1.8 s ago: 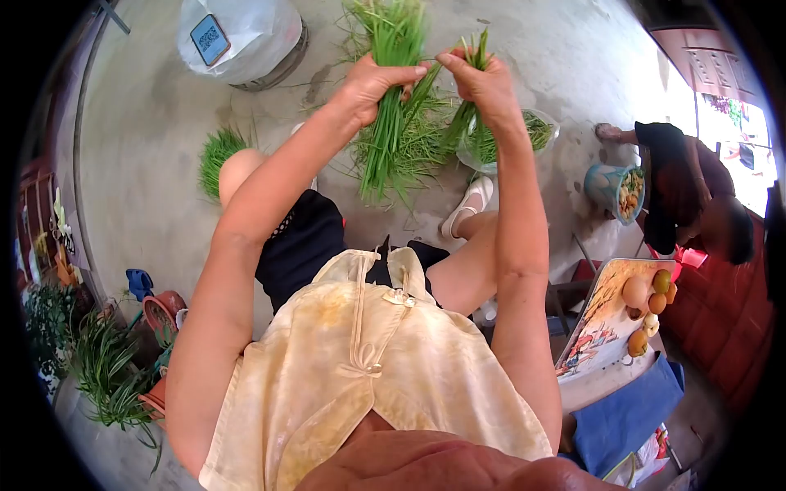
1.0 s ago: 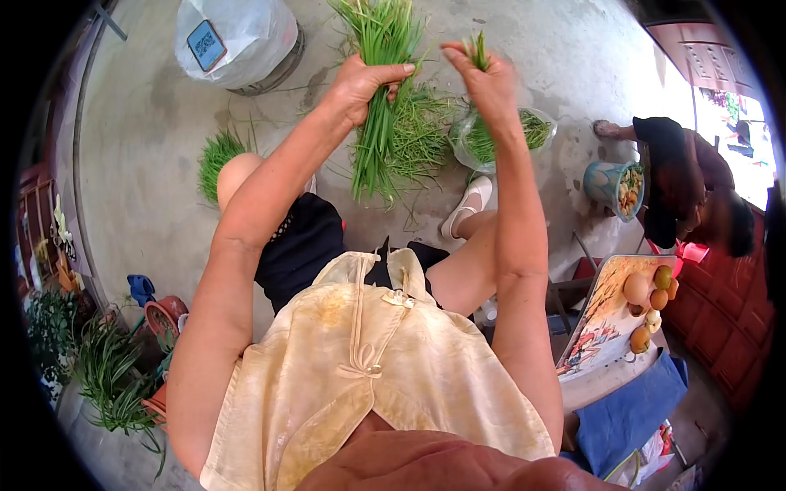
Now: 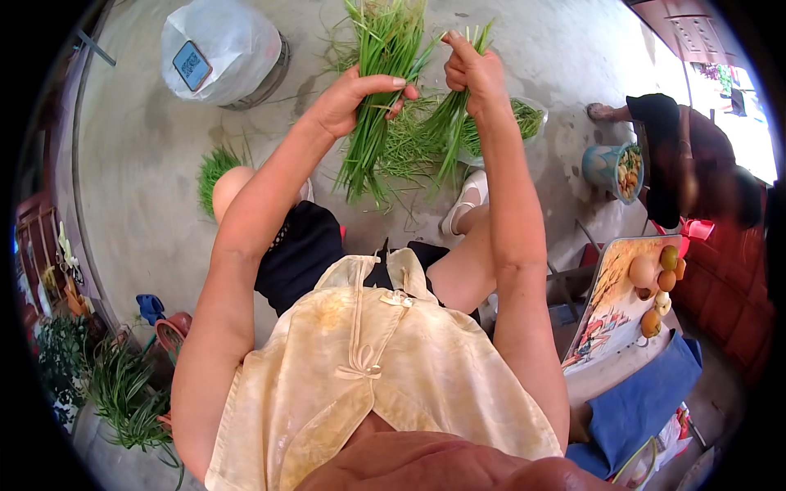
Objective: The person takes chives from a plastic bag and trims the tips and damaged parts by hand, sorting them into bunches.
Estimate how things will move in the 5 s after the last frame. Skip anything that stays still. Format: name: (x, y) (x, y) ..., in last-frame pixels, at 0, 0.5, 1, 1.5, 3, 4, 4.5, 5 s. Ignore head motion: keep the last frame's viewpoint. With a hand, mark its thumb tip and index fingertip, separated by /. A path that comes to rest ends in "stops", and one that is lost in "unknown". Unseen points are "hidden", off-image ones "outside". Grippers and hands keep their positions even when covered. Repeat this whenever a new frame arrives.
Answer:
large bunch of untrimmed chives: (378, 93) (329, 79) (354, 79) (371, 88) (365, 89) (376, 87) stops
small bunch of trimmed chives: (462, 91) (512, 87) (482, 67) (456, 79) (487, 77) (432, 98) (482, 76) (442, 96)
left hand: (401, 79)/(409, 82) (347, 52)/(345, 53) (372, 52)/(383, 50) (390, 65)/(394, 60) (393, 70)/(392, 66) (402, 67)/(398, 57) (391, 69)/(392, 63) (397, 74)/(401, 64)
right hand: (449, 36)/(446, 42) (527, 29)/(520, 34) (451, 34)/(451, 33) (425, 41)/(426, 41) (461, 41)/(464, 44) (409, 57)/(407, 64) (458, 37)/(463, 40) (414, 56)/(415, 59)

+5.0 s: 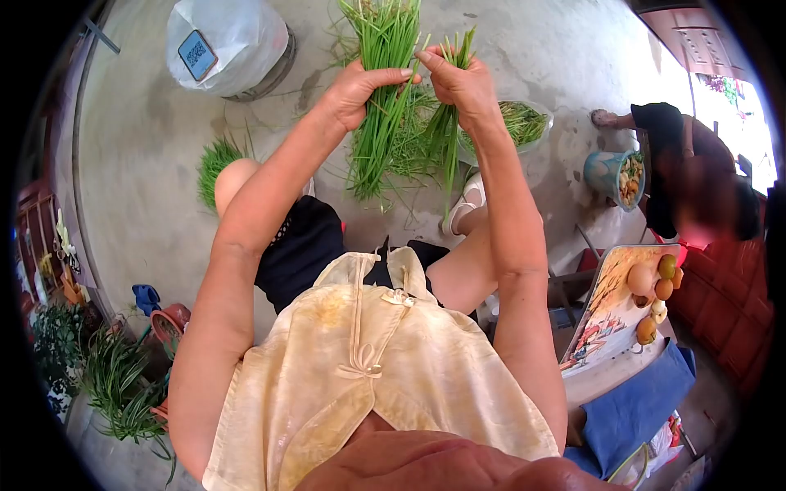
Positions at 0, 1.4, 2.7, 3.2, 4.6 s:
small bunch of trimmed chives: (452, 96) (471, 86) (448, 96) (455, 93) (474, 80)
left hand: (408, 72)/(412, 62) (402, 58)/(412, 50) (409, 64)/(414, 57) (406, 64)/(410, 52) (414, 81)/(429, 73)
right hand: (426, 55)/(427, 57) (466, 41)/(458, 57) (421, 50)/(425, 53) (437, 45)/(436, 50) (451, 37)/(451, 38)

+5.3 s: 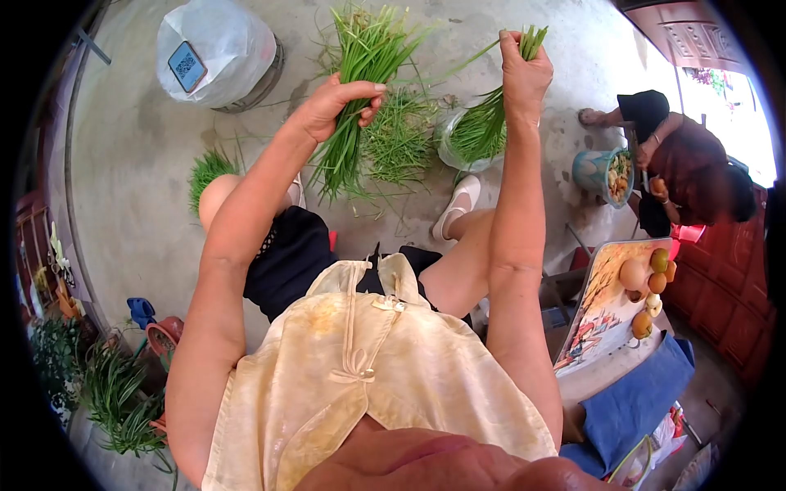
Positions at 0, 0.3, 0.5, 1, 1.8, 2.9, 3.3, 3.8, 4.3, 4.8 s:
large bunch of untrimmed chives: (355, 98) (332, 93) (338, 97) (336, 101) (320, 97) (385, 99) (381, 99) (365, 96) (352, 94) (351, 95)
small bunch of trimmed chives: (510, 86) (528, 87) (481, 80) (509, 65) (556, 92) (465, 85) (465, 72) (472, 83) (500, 68) (488, 73)
left hand: (383, 87)/(377, 92) (356, 78)/(351, 84) (366, 86)/(360, 87) (360, 92)/(353, 93) (342, 75)/(340, 78) (413, 86)/(419, 80) (411, 91)/(409, 84) (396, 79)/(390, 75) (378, 75)/(376, 78) (375, 73)/(375, 75)
right hand: (507, 35)/(507, 42) (529, 38)/(527, 43) (451, 38)/(457, 29) (488, 35)/(497, 35) (575, 50)/(578, 55) (449, 41)/(448, 41) (434, 49)/(444, 36) (439, 54)/(438, 50) (481, 47)/(487, 42) (463, 48)/(467, 43)

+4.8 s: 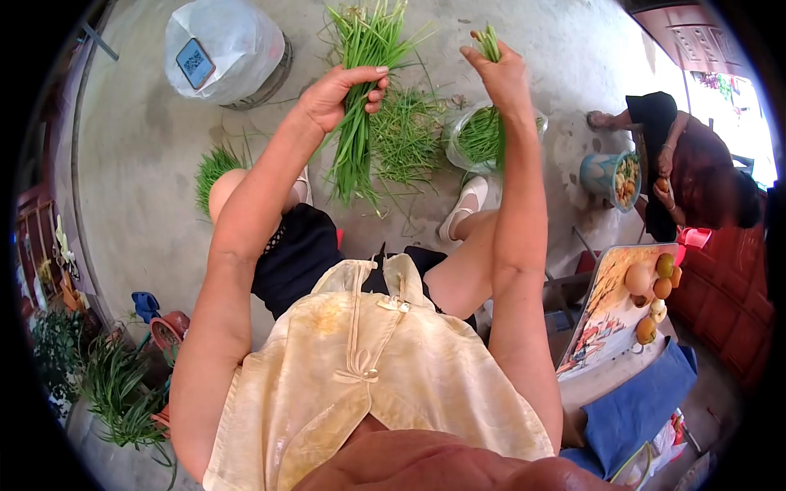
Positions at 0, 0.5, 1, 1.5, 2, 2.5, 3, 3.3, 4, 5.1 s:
large bunch of untrimmed chives: (359, 93) (371, 95) (377, 97) (339, 87) (369, 95) stops
small bunch of trimmed chives: (496, 74) (485, 83) (463, 88) (529, 90) (440, 97) (448, 86) (470, 75) (460, 91) (439, 100) (455, 93)
left hand: (384, 72)/(383, 74) (397, 78)/(395, 80) (405, 83)/(402, 86) (357, 55)/(366, 55) (401, 79)/(391, 75) (392, 72)/(383, 69) (392, 76)/(388, 75) stops
right hand: (472, 48)/(475, 43) (487, 30)/(488, 40) (449, 37)/(453, 43) (526, 40)/(527, 48) (415, 52)/(419, 57) (413, 68)/(420, 69) (446, 50)/(452, 47) (424, 58)/(427, 57) (408, 64)/(409, 67) (421, 54)/(427, 57)

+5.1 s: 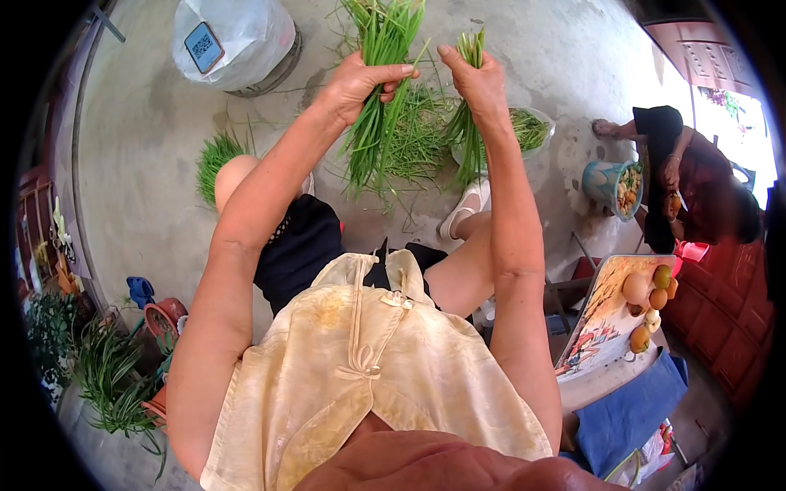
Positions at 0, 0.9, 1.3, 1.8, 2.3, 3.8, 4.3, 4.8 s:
large bunch of untrimmed chives: (379, 86) (394, 96) (386, 97) (369, 86) (378, 83) (387, 86) (397, 96) (360, 85)
small bunch of trimmed chives: (470, 93) (474, 90) (513, 89) (479, 98) (482, 93) (454, 97) (466, 89) (540, 98)
left hand: (413, 71)/(409, 70) (429, 100)/(416, 85) (417, 89)/(410, 85) (402, 70)/(404, 68) (410, 73)/(404, 69) (418, 73)/(414, 68) (432, 94)/(426, 81) (387, 62)/(385, 66)
right hand: (440, 52)/(444, 55) (460, 40)/(461, 44) (527, 35)/(525, 37) (464, 47)/(467, 53) (462, 46)/(462, 48) (427, 61)/(424, 65) (434, 53)/(439, 49) (554, 48)/(552, 57)

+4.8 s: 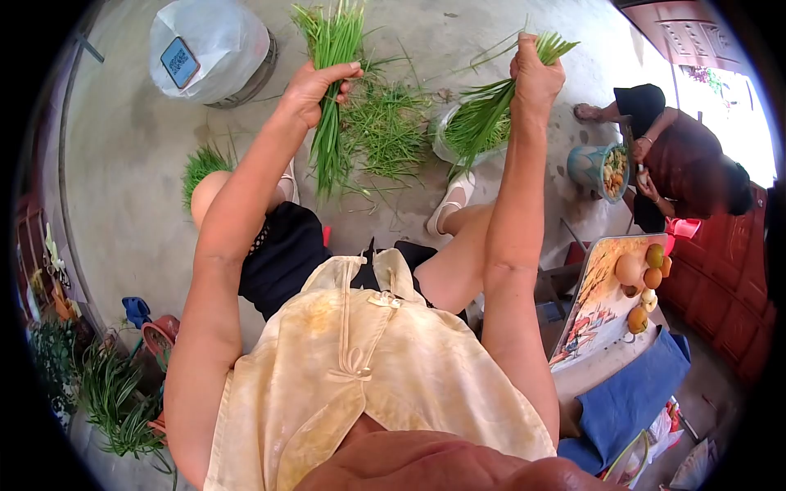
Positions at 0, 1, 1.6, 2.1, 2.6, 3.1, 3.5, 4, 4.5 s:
large bunch of untrimmed chives: (332, 88) (331, 80) (349, 77) (357, 84) (353, 93) (314, 79) (357, 84) (348, 89) (349, 91)
small bunch of trimmed chives: (513, 86) (439, 102) (412, 107) (446, 82) (464, 83) (504, 83) (425, 96) (449, 88) (434, 90)
left hand: (357, 63)/(355, 67) (363, 52)/(352, 50) (380, 58)/(376, 57) (378, 56)/(380, 68) (380, 81)/(373, 84) (343, 51)/(339, 55) (389, 68)/(384, 64) (381, 70)/(374, 64) (379, 66)/(379, 61)
right hand: (525, 34)/(523, 44) (414, 61)/(415, 63) (381, 73)/(388, 82) (450, 31)/(452, 51) (460, 31)/(462, 34) (500, 31)/(504, 36) (400, 55)/(404, 63) (421, 50)/(423, 55) (407, 54)/(407, 55)

